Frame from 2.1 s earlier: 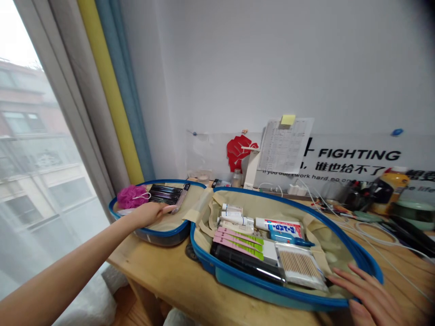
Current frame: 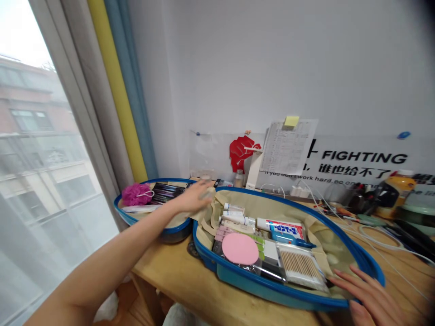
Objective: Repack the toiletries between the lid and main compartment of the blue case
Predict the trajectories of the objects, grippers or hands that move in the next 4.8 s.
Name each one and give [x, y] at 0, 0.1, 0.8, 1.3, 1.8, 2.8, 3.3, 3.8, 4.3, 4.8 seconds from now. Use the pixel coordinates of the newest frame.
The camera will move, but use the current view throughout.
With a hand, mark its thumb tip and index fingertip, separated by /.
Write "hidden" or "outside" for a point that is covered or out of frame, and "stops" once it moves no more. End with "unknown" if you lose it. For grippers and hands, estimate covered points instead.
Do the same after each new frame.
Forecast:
magenta bath pouf: [137, 195] [137, 195] [144, 193] [189, 172] [304, 220] [310, 230] stops
flat white packet: [139, 209] [139, 209] [139, 209] [139, 209] [139, 209] [139, 209] [155, 196] [166, 187] [273, 221] [278, 234]
left hand: [208, 201]/[208, 185] [193, 193]/[189, 179] [144, 194]/[140, 189] [185, 177]/[180, 169] [295, 223]/[287, 208] [183, 200]/[184, 192] unknown

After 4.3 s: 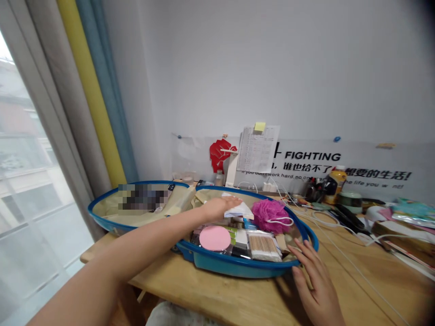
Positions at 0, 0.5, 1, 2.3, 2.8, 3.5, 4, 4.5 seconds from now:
flat white packet: [238, 208] [246, 221] [241, 215] stops
pack of dark toothbrushes: [146, 197] [146, 197] [146, 197] [148, 189] [202, 202] [213, 223] stops
left hand: [227, 214]/[242, 203] [228, 223]/[250, 214] [208, 194]/[222, 186] [140, 197]/[146, 193] [186, 203]/[202, 199] [194, 222]/[215, 220] [142, 220]/[149, 213] [134, 236]/[135, 229]
right hand: [294, 267]/[287, 248] [295, 267]/[288, 247] [294, 267]/[288, 248] [295, 266]/[287, 248] [295, 266]/[287, 247] [294, 266]/[287, 248] [285, 269]/[287, 245] [256, 265]/[254, 254]

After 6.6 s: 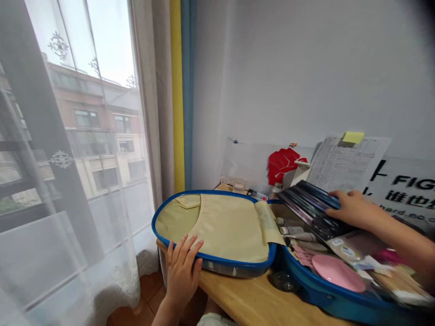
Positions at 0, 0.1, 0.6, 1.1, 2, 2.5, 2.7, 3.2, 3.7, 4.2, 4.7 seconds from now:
flat white packet: [350, 257] [350, 257] [350, 257] [350, 257] [350, 257] [327, 235] [312, 227] [262, 201] [189, 227] [189, 235] [190, 235]
pack of dark toothbrushes: [319, 212] [300, 196] [208, 210] stops
right hand: [320, 205]/[325, 195] [307, 194]/[310, 181] [214, 206]/[207, 195] [212, 211]/[212, 205] [314, 223]/[317, 225] [327, 242]/[329, 234] unknown

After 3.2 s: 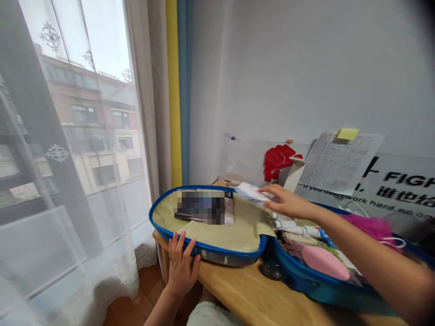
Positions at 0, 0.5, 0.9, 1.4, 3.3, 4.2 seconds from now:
magenta bath pouf: [368, 229] [368, 229] [368, 229] [368, 229] [335, 195] [165, 207]
flat white packet: [253, 194] [183, 219] [184, 227] [185, 228] stops
right hand: [266, 203]/[259, 192] [191, 220]/[186, 217] [184, 225]/[181, 225] [189, 230]/[184, 222] [337, 197]/[344, 190] [166, 210]/[173, 199]

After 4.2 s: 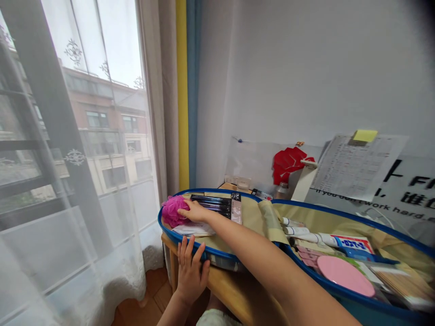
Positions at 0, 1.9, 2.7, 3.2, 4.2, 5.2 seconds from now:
toothpaste tube: [347, 244] [341, 239] [216, 207] [203, 221] [209, 223] [209, 223]
right hand: [175, 213]/[181, 202] [335, 235]/[336, 231] [218, 211]/[211, 203] [202, 225]/[198, 217] [257, 195]/[246, 195] [339, 259]/[328, 250]

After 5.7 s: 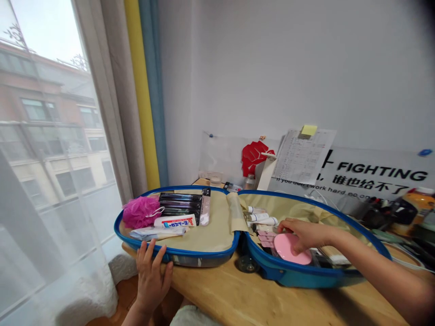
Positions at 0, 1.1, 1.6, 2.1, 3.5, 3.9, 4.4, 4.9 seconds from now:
pink oval sponge: [292, 248] [203, 231] [201, 232] [204, 230] stops
slim pink and green packet: [273, 235] [273, 235] [273, 235] [273, 235] [277, 230] [273, 212] [205, 201] [202, 207]
right hand: [298, 250]/[282, 236] [204, 225]/[201, 228] [206, 232]/[201, 229] [260, 207]/[260, 208] [280, 237]/[278, 233] [271, 215]/[276, 214] [204, 196]/[207, 201] [201, 205]/[205, 205]

